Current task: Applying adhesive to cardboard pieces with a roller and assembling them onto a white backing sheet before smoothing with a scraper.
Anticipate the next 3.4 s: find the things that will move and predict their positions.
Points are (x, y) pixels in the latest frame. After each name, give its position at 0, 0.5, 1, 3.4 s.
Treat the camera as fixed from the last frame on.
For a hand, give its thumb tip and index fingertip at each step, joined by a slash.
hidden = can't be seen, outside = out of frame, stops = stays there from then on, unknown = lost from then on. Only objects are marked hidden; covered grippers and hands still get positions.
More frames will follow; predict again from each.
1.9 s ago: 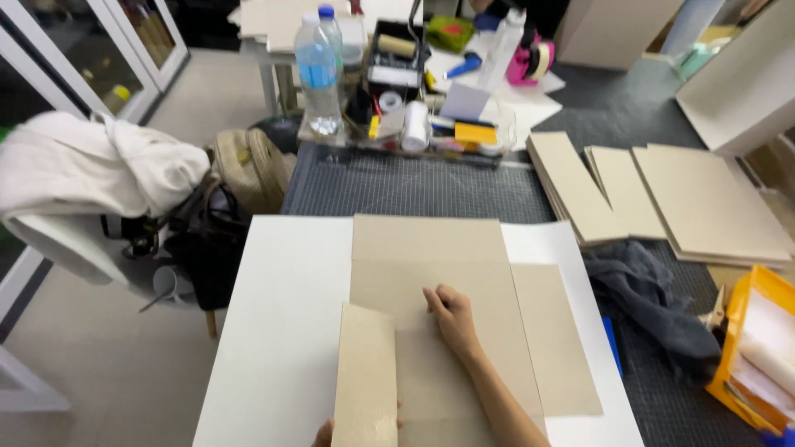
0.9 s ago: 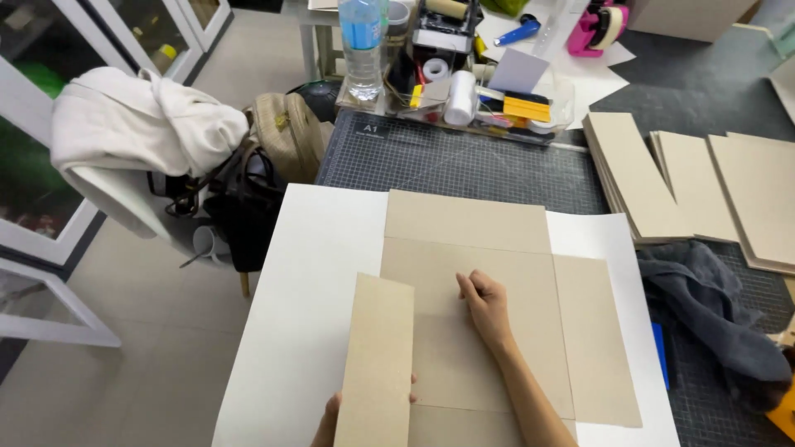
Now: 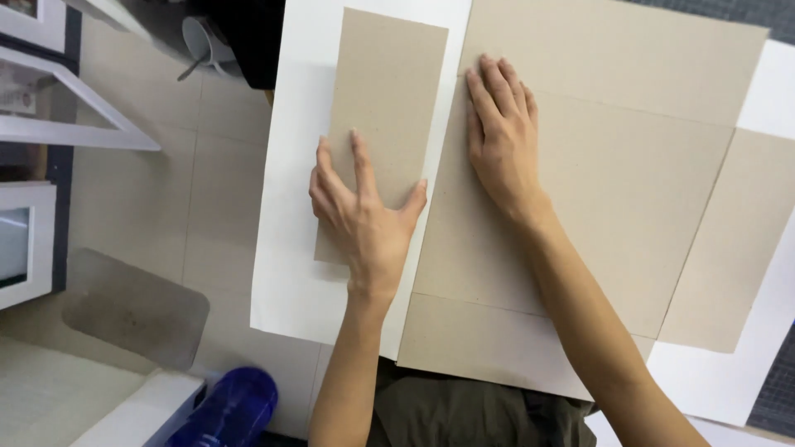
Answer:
narrow cardboard strip: (383, 139) (392, 153) (394, 160) (392, 170)
left hand: (420, 180)/(355, 134) (427, 200)/(368, 154) (432, 203)/(373, 158) (405, 282)/(384, 230)
right hand: (472, 102)/(467, 69) (469, 103)/(467, 68) (457, 109)/(458, 74) (430, 122)/(457, 80)

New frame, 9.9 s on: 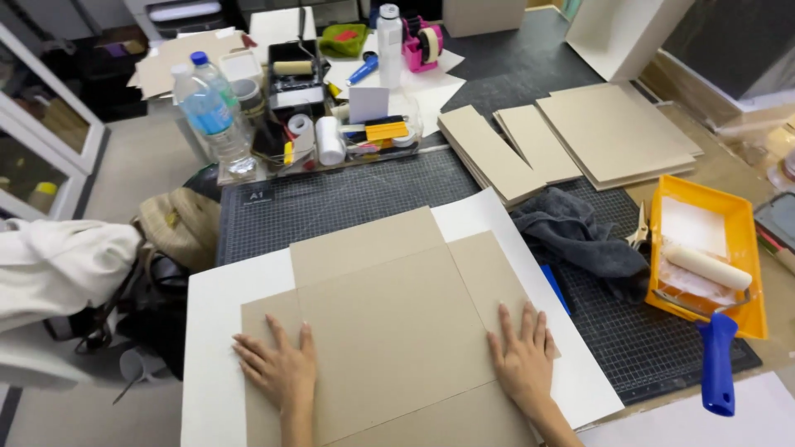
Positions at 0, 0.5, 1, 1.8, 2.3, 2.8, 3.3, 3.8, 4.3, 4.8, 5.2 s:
white backing sheet with cardboard panels: (388, 341) (388, 341) (388, 341) (388, 341) (378, 339) (361, 223) (282, 305) (327, 335) (313, 338) stops
blue plastic scraper: (555, 288) (555, 288) (555, 288) (555, 288) (555, 288) (555, 288) (554, 289) (554, 289) (462, 359) (405, 252) (406, 249)
left hand: (305, 328)/(266, 317) (304, 404)/(262, 394) outside outside outside (271, 274)/(279, 250) (236, 140)/(242, 117) (421, 298)/(401, 275) (383, 280)/(370, 261) (380, 277)/(364, 256) (380, 277)/(364, 255)
right hand: (490, 335)/(503, 305) (487, 331)/(498, 302) (478, 338)/(493, 309) (517, 337)/(529, 312) (580, 319)/(561, 305) (543, 273)/(561, 239) (541, 297)/(552, 265) (545, 288)/(568, 269) (466, 369)/(453, 346) (416, 261)/(402, 239) (411, 251)/(398, 237)

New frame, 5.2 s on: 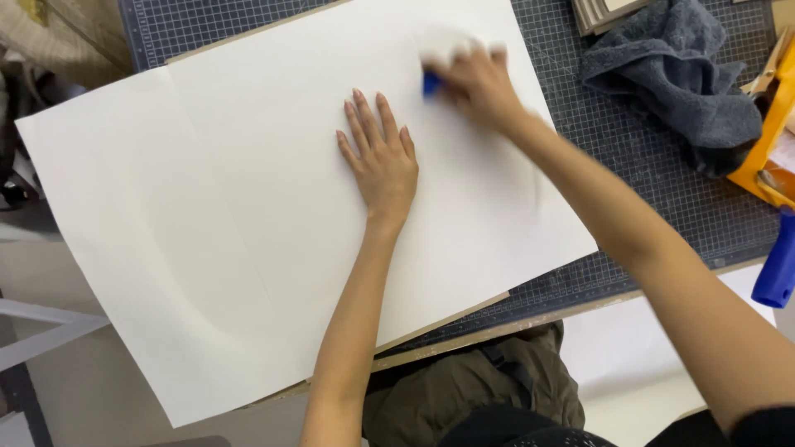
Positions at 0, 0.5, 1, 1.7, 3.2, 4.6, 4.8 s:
blue plastic scraper: (435, 83) (475, 204) (532, 231) (397, 65) (576, 167) (430, 67) (434, 32)
right hand: (442, 87)/(424, 62) (493, 193)/(463, 189) (536, 235)/(519, 217) (412, 72)/(389, 36) (574, 175)/(599, 142) (448, 97)/(441, 44) (443, 50)/(442, 6)

